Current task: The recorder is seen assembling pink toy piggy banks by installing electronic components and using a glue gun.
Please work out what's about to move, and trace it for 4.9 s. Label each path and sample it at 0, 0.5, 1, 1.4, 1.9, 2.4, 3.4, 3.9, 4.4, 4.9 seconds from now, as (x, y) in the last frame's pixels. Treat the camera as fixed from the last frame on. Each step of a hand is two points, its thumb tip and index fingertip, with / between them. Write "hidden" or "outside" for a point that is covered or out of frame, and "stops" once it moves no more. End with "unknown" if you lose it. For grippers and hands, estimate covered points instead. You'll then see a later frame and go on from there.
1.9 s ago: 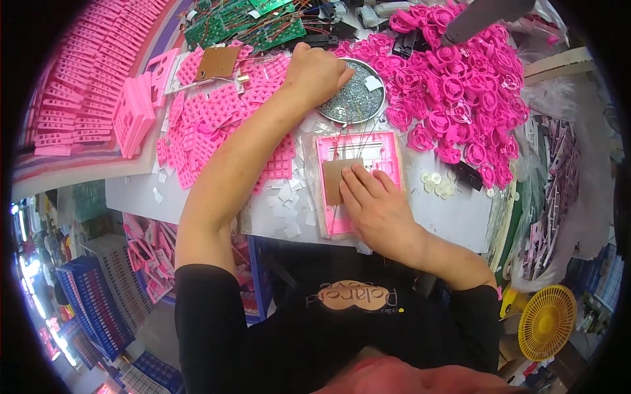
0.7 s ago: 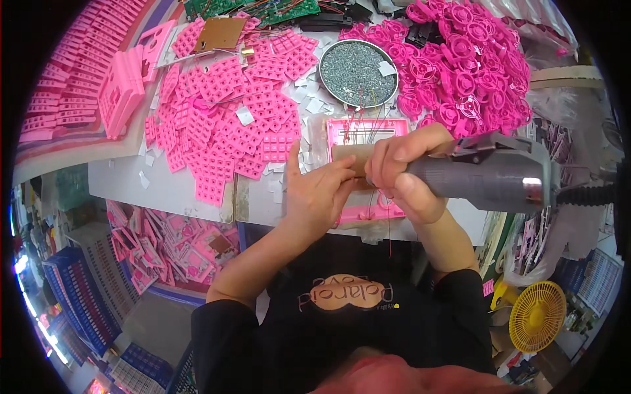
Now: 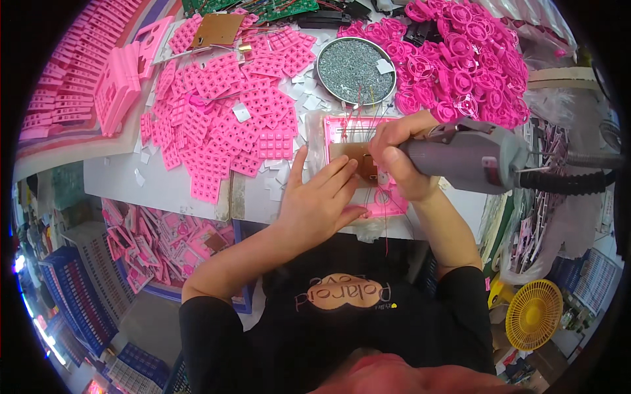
gray electric screwdriver: (461, 160) (497, 144) (508, 167) (495, 208) (483, 196) (443, 199) (464, 209) (430, 140) (446, 107) (490, 39)
left hand: (359, 212)/(353, 180) (354, 156)/(353, 143) (356, 77)/(348, 77) (355, 193)/(357, 187) (342, 67)/(337, 63) (350, 94)/(335, 93) (343, 192)/(337, 188) (329, 225)/(325, 209) (362, 222)/(365, 212) (344, 200)/(347, 198)
right hand: (380, 151)/(395, 136) (434, 142)/(435, 112) (442, 167)/(444, 134) (427, 220)/(428, 180) (403, 195)/(412, 166) (359, 201)/(372, 187) (385, 221)/(389, 182) (342, 151)/(351, 135) (351, 131)/(359, 110) (371, 176)/(370, 144)

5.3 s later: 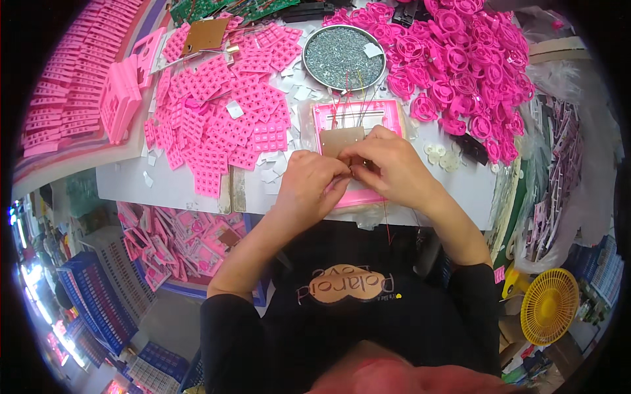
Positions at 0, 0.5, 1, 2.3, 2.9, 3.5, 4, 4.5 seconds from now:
small brown wired switch board: (351, 171) (351, 168) (349, 167) (349, 169) (348, 170) (350, 173) (353, 178) (343, 185)
right hand: (355, 170)/(347, 157) (358, 166)/(350, 152) (360, 167)/(352, 151) (358, 168)/(359, 160) (358, 171)/(358, 161) (358, 186)/(360, 170) (361, 181)/(361, 170) (355, 199)/(354, 187)

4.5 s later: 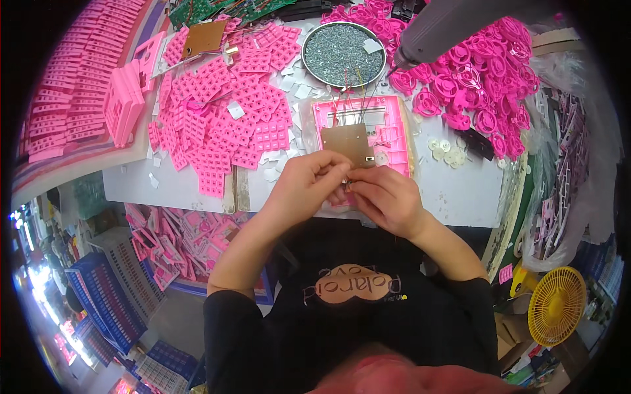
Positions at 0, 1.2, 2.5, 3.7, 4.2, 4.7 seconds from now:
left hand: (346, 177)/(349, 170) (312, 189)/(305, 171) (345, 182)/(344, 172) (367, 194)/(370, 188) (339, 207)/(338, 204) (317, 190)/(315, 188)
right hand: (358, 197)/(356, 185) (363, 203)/(352, 184) (361, 185)/(355, 167) (387, 196)/(384, 186) (390, 184)/(390, 176) (379, 194)/(380, 186)

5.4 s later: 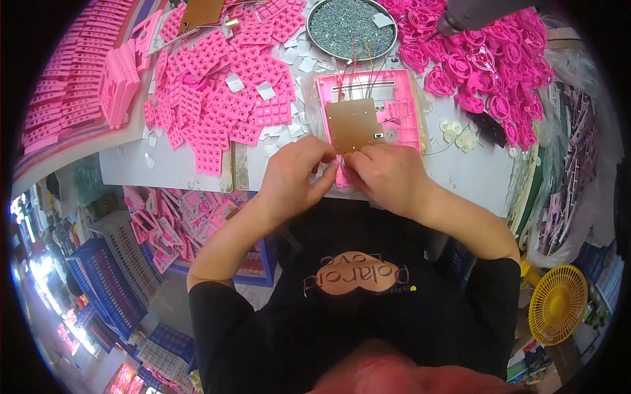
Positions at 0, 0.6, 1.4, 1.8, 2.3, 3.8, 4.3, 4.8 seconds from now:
left hand: (333, 169)/(334, 153) (336, 150)/(337, 128) (327, 139)/(329, 128) (325, 145)/(332, 128) (365, 189)/(372, 177) (389, 191)/(408, 173) (384, 188)/(407, 174) (325, 83)/(325, 73)
right hand: (353, 173)/(360, 167) (347, 172)/(355, 166) (374, 172)/(380, 160) (400, 172)/(401, 160) (417, 174)/(409, 158) (430, 185)/(426, 175) (373, 86)/(385, 87) (361, 83)/(374, 81)

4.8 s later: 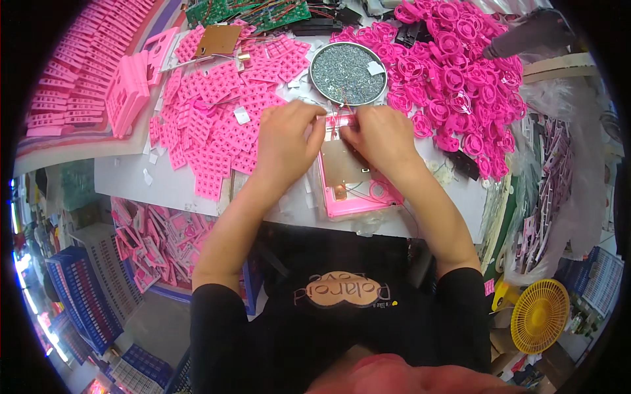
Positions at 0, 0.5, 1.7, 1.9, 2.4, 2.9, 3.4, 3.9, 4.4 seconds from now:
left hand: (323, 123)/(324, 115) (355, 137)/(356, 128) (362, 143)/(361, 137) (363, 148)/(363, 140) (357, 139)/(352, 132) (359, 140)/(352, 133) (357, 134)/(353, 129) (344, 106)/(340, 97) (339, 121)/(337, 117)
right hand: (352, 125)/(364, 124) (351, 181)/(347, 173) (376, 172)/(381, 167) (375, 170)/(380, 165) (373, 149)/(376, 143) (383, 162)/(374, 153) (381, 157)/(370, 145) (391, 154)/(383, 140) (346, 132)/(350, 124)

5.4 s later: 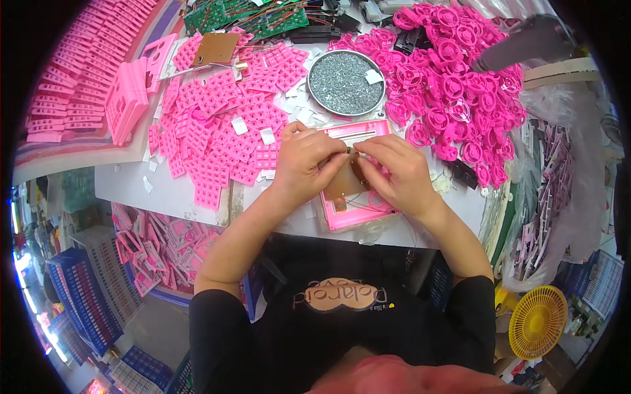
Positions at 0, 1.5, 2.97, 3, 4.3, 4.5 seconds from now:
black rectangular plastic part: (407, 40) (363, 175) (346, 167) (346, 167) (344, 173) (345, 176)
left hand: (342, 158)/(342, 153) (332, 158)/(331, 155) (341, 160)/(335, 154) (341, 160)/(334, 154) (336, 167)/(335, 160) (336, 172)/(336, 163)
right hand: (363, 161)/(360, 147) (384, 184)/(387, 152) (366, 186)/(351, 159) (370, 184)/(355, 154) (360, 175)/(355, 158) (359, 179)/(356, 166)

